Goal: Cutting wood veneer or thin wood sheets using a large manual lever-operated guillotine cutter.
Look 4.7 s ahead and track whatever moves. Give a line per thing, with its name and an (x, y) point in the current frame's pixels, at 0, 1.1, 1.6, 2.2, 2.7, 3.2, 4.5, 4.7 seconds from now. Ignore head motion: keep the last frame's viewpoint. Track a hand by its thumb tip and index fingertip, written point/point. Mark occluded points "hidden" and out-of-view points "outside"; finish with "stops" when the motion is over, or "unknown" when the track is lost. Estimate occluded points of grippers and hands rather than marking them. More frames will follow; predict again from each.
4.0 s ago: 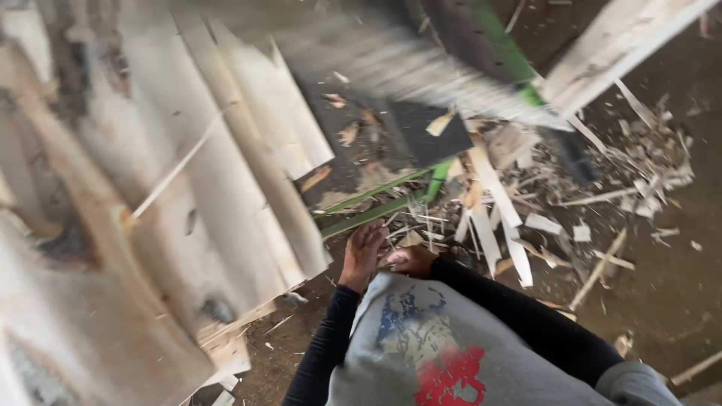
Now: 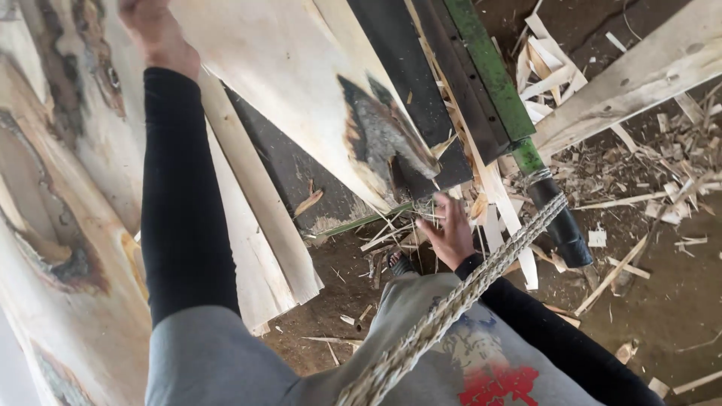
green guillotine cutter lever blade: (487, 79) (468, 81) (480, 78) (447, 87) (468, 77) (461, 62) (459, 58) (466, 63)
long veneer piece with dark knot: hidden (318, 130) (309, 152) (303, 167) (222, 221) (277, 194) (279, 182) (282, 182)
right hand: (420, 218)/(438, 194) (549, 220)/(523, 211) (521, 240)/(539, 210) (498, 226)/(501, 218) (511, 233)/(521, 212) (513, 226)/(526, 220) (506, 219)/(524, 208) (508, 217)/(524, 209)

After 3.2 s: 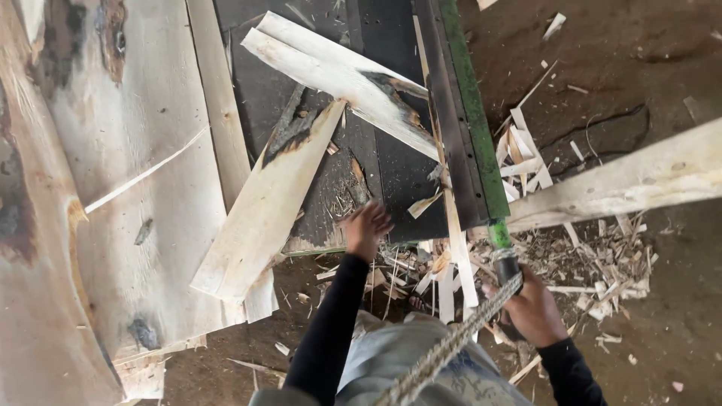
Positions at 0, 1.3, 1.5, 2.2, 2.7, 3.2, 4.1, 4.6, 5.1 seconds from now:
green guillotine cutter lever blade: (472, 130) (470, 125) (475, 131) (480, 140) (483, 144) (480, 144) (481, 141) (486, 143) (479, 133)
long veneer piece with dark knot: (269, 203) (273, 192) (275, 192) (322, 170) (385, 160) (408, 154) (358, 184) (417, 154) (424, 135)
left hand: (370, 203)/(376, 211) (278, 236)/(232, 218) (280, 251)/(249, 223) (280, 240)/(284, 253) (367, 221)/(367, 216) (391, 202)/(387, 192) (338, 245)/(333, 243) (400, 206)/(381, 181) (412, 182)/(393, 150)
right hand: (487, 288)/(499, 284) (482, 280)/(499, 273) (485, 279)/(500, 274) (495, 295)/(492, 287) (499, 291)/(502, 276) (501, 293)/(503, 264) (416, 218)/(425, 191) (531, 278)/(504, 258) (505, 295)/(508, 251)

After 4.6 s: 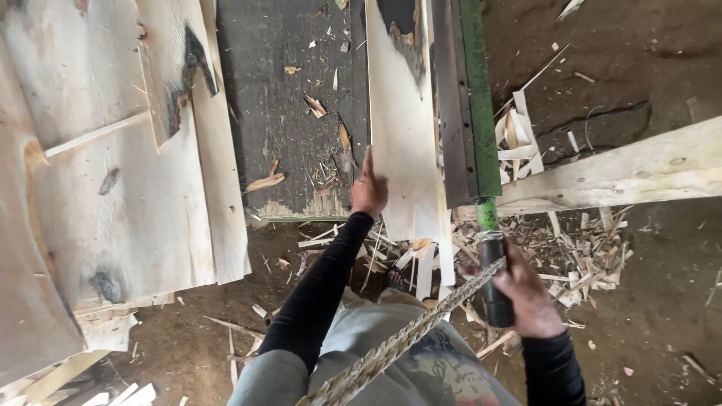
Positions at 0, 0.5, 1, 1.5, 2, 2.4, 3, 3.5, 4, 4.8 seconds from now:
green guillotine cutter lever blade: (476, 113) (469, 101) (456, 104) (450, 113) (455, 119) (450, 113) (462, 114) (474, 117) (455, 122) (461, 128)
long veneer piece with dark knot: (404, 124) (413, 105) (411, 100) (410, 101) (416, 108) (399, 102) (345, 152) (335, 130) (318, 123) (370, 117)
left hand: (381, 178)/(364, 149) (396, 154)/(379, 118) (407, 142)/(389, 108) (404, 143)/(390, 108) (405, 141)/(393, 111) (401, 150)/(380, 116) (294, 183)/(300, 164) (278, 127)/(297, 116) (280, 144)/(286, 133) (390, 152)/(367, 128)
right hand: (504, 257)/(479, 236) (475, 272)/(484, 229) (464, 274)/(483, 229) (451, 271)/(472, 233) (455, 270)/(474, 237) (455, 268)/(470, 232) (470, 276)/(473, 250) (480, 279)/(495, 242) (455, 268)/(471, 253) (465, 273)/(477, 246)

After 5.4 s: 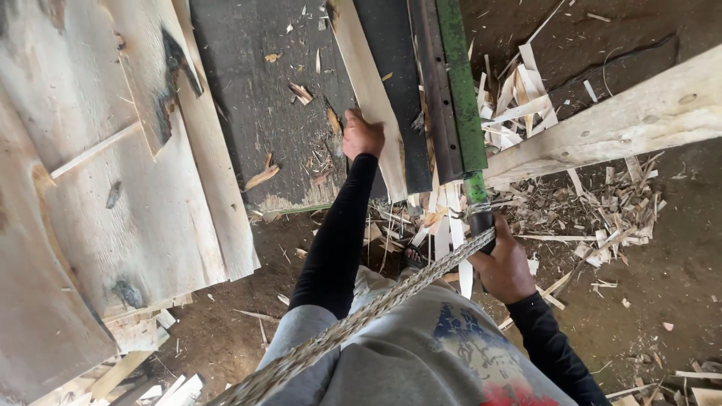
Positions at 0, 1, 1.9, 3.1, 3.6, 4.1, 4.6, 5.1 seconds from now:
green guillotine cutter lever blade: (457, 96) (462, 94) (453, 108) (419, 94) stops
long veneer piece with dark knot: (368, 96) (316, 140) (344, 129) (455, 161) hidden hidden hidden hidden
narrow veneer strip with dark tip: hidden hidden hidden hidden (415, 122) (426, 98) (550, 6) (382, 38)
left hand: (383, 124)/(358, 115) (315, 145)/(325, 142) (369, 130)/(372, 130) (367, 187)/(367, 174) (374, 217)/(375, 212) (380, 240)/(380, 235) (409, 166)/(408, 153) (378, 148)/(377, 140)
right hand: (471, 250)/(479, 222) (475, 251)/(487, 219) (460, 246)/(477, 223) (462, 237)/(451, 223) (429, 188)/(438, 190) (435, 180)/(434, 181) (506, 168)/(507, 161) (482, 193)/(496, 161)

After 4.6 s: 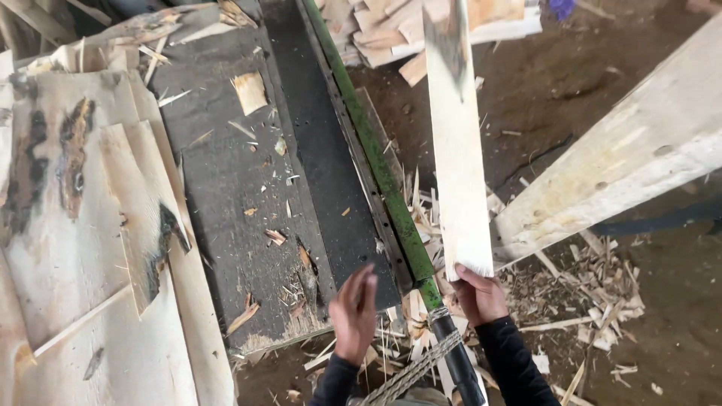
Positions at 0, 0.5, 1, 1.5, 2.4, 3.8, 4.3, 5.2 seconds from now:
green guillotine cutter lever blade: (372, 169) (372, 169) (386, 188) (388, 198) (389, 201) (382, 206) stops
narrow veneer strip with dark tip: (458, 141) (334, 182) (338, 246) (341, 218) (355, 208) (361, 192) (368, 193) (357, 192)
left hand: (369, 282)/(369, 269) (346, 266)/(344, 259) (320, 312)/(321, 311) (359, 287)/(330, 267) (369, 263)/(345, 239) (368, 223)/(349, 206) (371, 217)/(354, 200) (361, 221)/(349, 207)
right hand: (463, 268)/(462, 261) (432, 302)/(441, 268) (445, 352)/(447, 309) (439, 349)/(444, 317) (452, 355)/(446, 308) (444, 349)/(455, 297) (444, 346)/(452, 299) (440, 341)/(450, 311)

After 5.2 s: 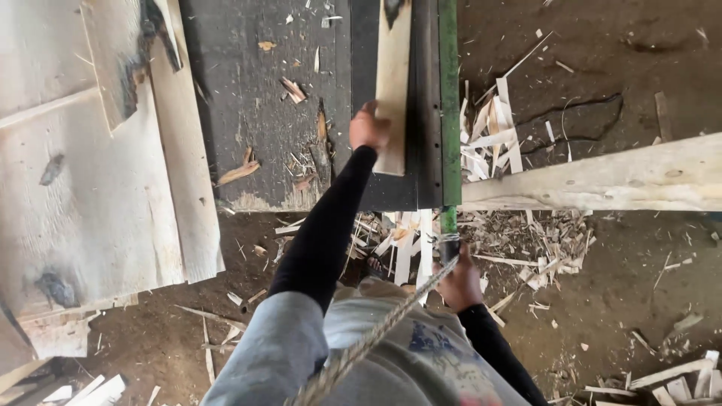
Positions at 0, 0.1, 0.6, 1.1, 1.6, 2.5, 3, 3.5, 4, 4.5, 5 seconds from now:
green guillotine cutter lever blade: (447, 113) (452, 112) (452, 121) (455, 126) (456, 112) (453, 83) (452, 63) stops
short split veneer piece with dark bark notch: (126, 54) (126, 54) (126, 54) (126, 54) (126, 54) (126, 54) (126, 54) outside (143, 45) (279, 182) (335, 167)
narrow veneer strip with dark tip: (391, 88) (383, 98) (370, 130) (378, 134) (332, 149) (118, 186) hidden hidden hidden hidden hidden
left hand: (384, 124)/(375, 103) (368, 138)/(361, 119) (325, 126)/(341, 118) (332, 125)/(341, 119) (304, 155)/(314, 153) (153, 239)/(132, 219) (10, 298)/(18, 276) (125, 292)/(138, 274) (150, 246)/(173, 223) (276, 191)/(277, 182) (310, 150)/(310, 141)
right hand: (436, 265)/(454, 241) (443, 273)/(463, 247) (448, 273)/(468, 248) (455, 273)/(471, 251) (451, 265)/(466, 249) (205, 234)/(196, 209) (158, 188)/(155, 147) (188, 110)/(203, 79) (246, 158)/(232, 139) (356, 285)/(349, 259) (387, 287)/(382, 267)

